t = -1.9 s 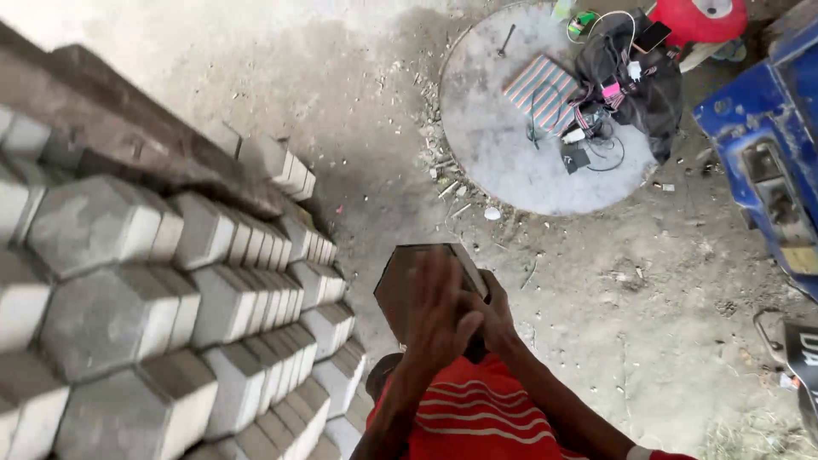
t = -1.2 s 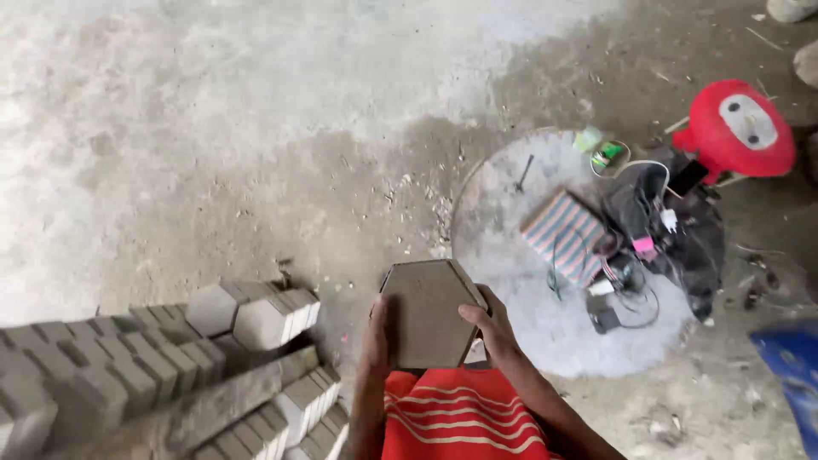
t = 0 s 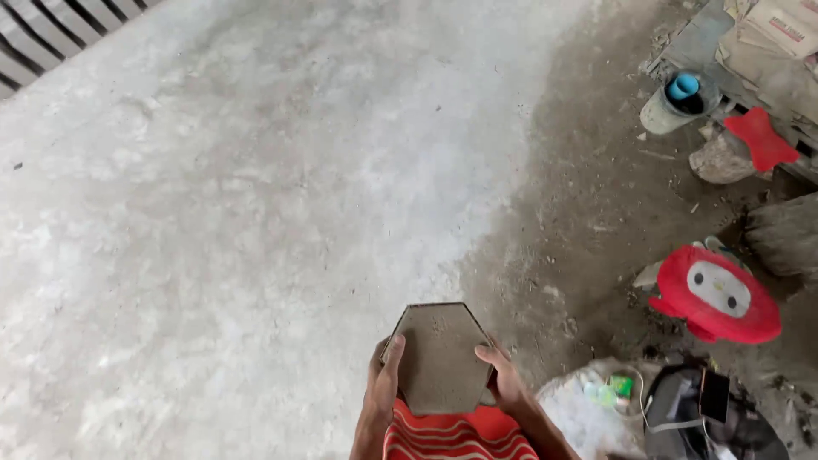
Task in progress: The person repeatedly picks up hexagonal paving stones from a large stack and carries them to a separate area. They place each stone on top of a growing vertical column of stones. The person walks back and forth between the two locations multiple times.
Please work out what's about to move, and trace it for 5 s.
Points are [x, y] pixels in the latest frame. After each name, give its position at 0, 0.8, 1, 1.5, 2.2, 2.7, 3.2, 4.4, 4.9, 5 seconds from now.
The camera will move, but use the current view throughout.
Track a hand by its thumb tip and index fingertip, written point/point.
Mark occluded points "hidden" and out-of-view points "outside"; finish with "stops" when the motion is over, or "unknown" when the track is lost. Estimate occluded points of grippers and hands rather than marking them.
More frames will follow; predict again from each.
gray hexagonal paving stone: [440, 356] [426, 34] outside outside outside outside outside outside stops
left hand: [399, 340]/[385, 340] outside/[399, 22] outside outside outside outside outside outside outside outside
right hand: [479, 348]/[461, 337] [461, 23]/[459, 45] outside outside outside outside outside outside outside outside

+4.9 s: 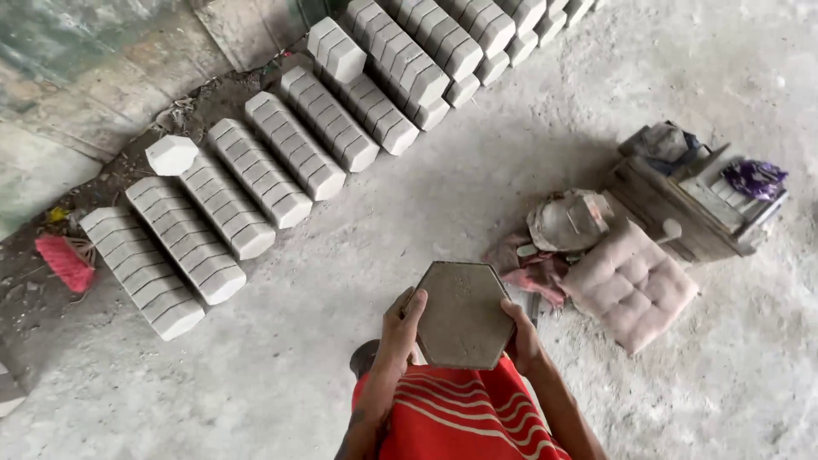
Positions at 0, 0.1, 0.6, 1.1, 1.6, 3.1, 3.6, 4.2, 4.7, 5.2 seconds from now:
gray hexagonal paving stone: [460, 316] [467, 285] [464, 133] [404, 45] [377, 72] [357, 72] stops
left hand: [423, 293]/[414, 291] [430, 256]/[416, 259] [441, 76]/[422, 98] outside/[363, 25] [348, 49]/[352, 66] [349, 52]/[325, 72] [348, 51]/[323, 69] [349, 54]/[331, 75] [372, 108]/[365, 125] [370, 129]/[366, 148]
right hand: [503, 300]/[488, 305] [506, 261]/[492, 268] [488, 99]/[478, 116] [419, 5]/[414, 28] [382, 42]/[389, 58] [352, 56]/[370, 55] [355, 59]/[368, 57] [352, 52]/[370, 53] [386, 59]/[398, 73] [410, 46]/[414, 59]

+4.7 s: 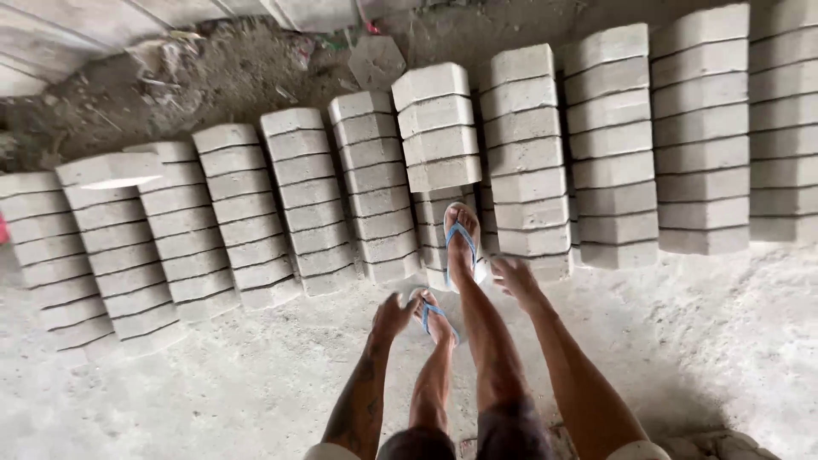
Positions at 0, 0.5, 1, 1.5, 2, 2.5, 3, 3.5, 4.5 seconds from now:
left hand: [421, 301]/[402, 295] [373, 431]/[360, 420] outside outside outside outside outside outside outside
right hand: [489, 254]/[498, 261] [521, 405]/[516, 387] outside outside outside outside outside outside outside

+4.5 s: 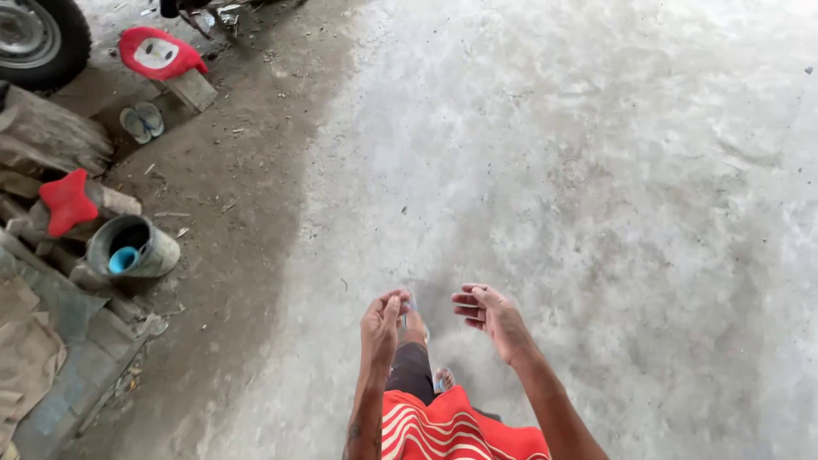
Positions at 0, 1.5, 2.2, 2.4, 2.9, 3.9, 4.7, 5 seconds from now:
left hand: [397, 298]/[402, 292] outside outside outside outside outside outside outside
right hand: [474, 289]/[461, 287] outside outside outside outside outside outside outside

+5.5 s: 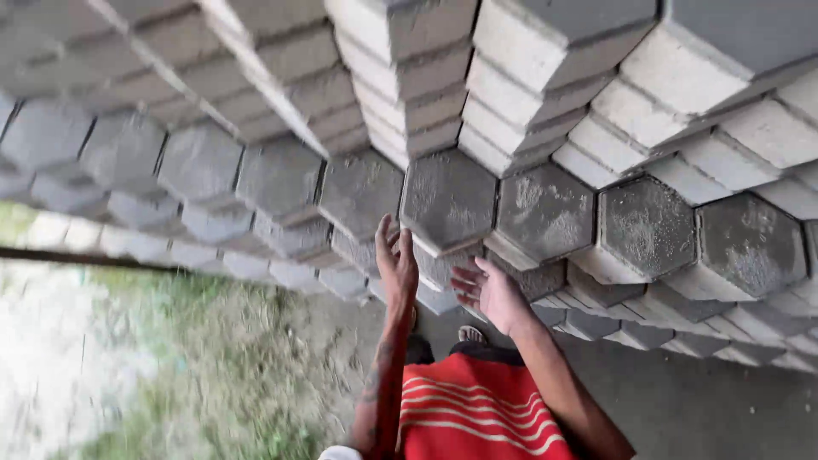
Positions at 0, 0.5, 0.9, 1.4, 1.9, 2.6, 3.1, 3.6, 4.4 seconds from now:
gray hexagonal paving stone: [447, 202] [444, 210] [446, 214] [488, 337] outside outside outside outside outside
left hand: [405, 229]/[388, 214] [418, 241]/[394, 218] [400, 211]/[410, 227] [486, 329]/[466, 300] outside outside outside outside outside
right hand: [474, 255]/[466, 257] [470, 243]/[463, 251] [455, 233]/[470, 246] [486, 369]/[480, 361] outside outside outside outside outside

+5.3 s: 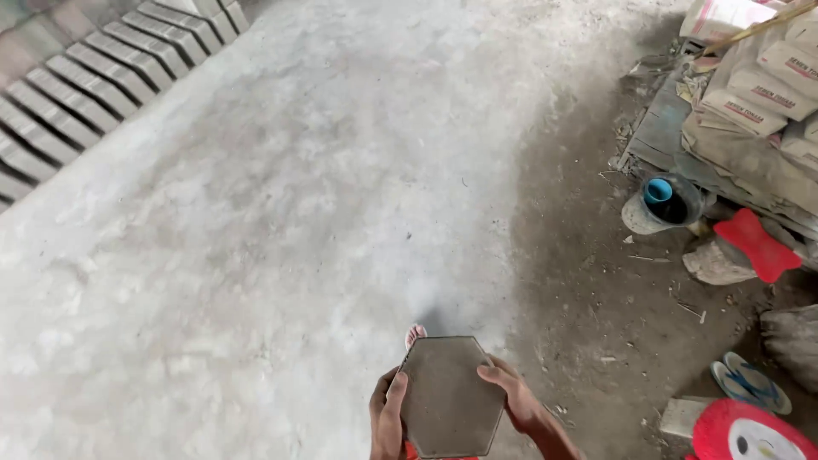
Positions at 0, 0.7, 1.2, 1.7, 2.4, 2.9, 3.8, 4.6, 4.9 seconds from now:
gray hexagonal paving stone: [449, 396] [457, 101] outside outside outside outside outside outside outside
left hand: [402, 374]/[411, 372] [427, 71]/[431, 87] outside outside outside outside outside outside outside
right hand: [480, 368]/[481, 352] [488, 106]/[479, 118] outside outside outside outside outside outside outside

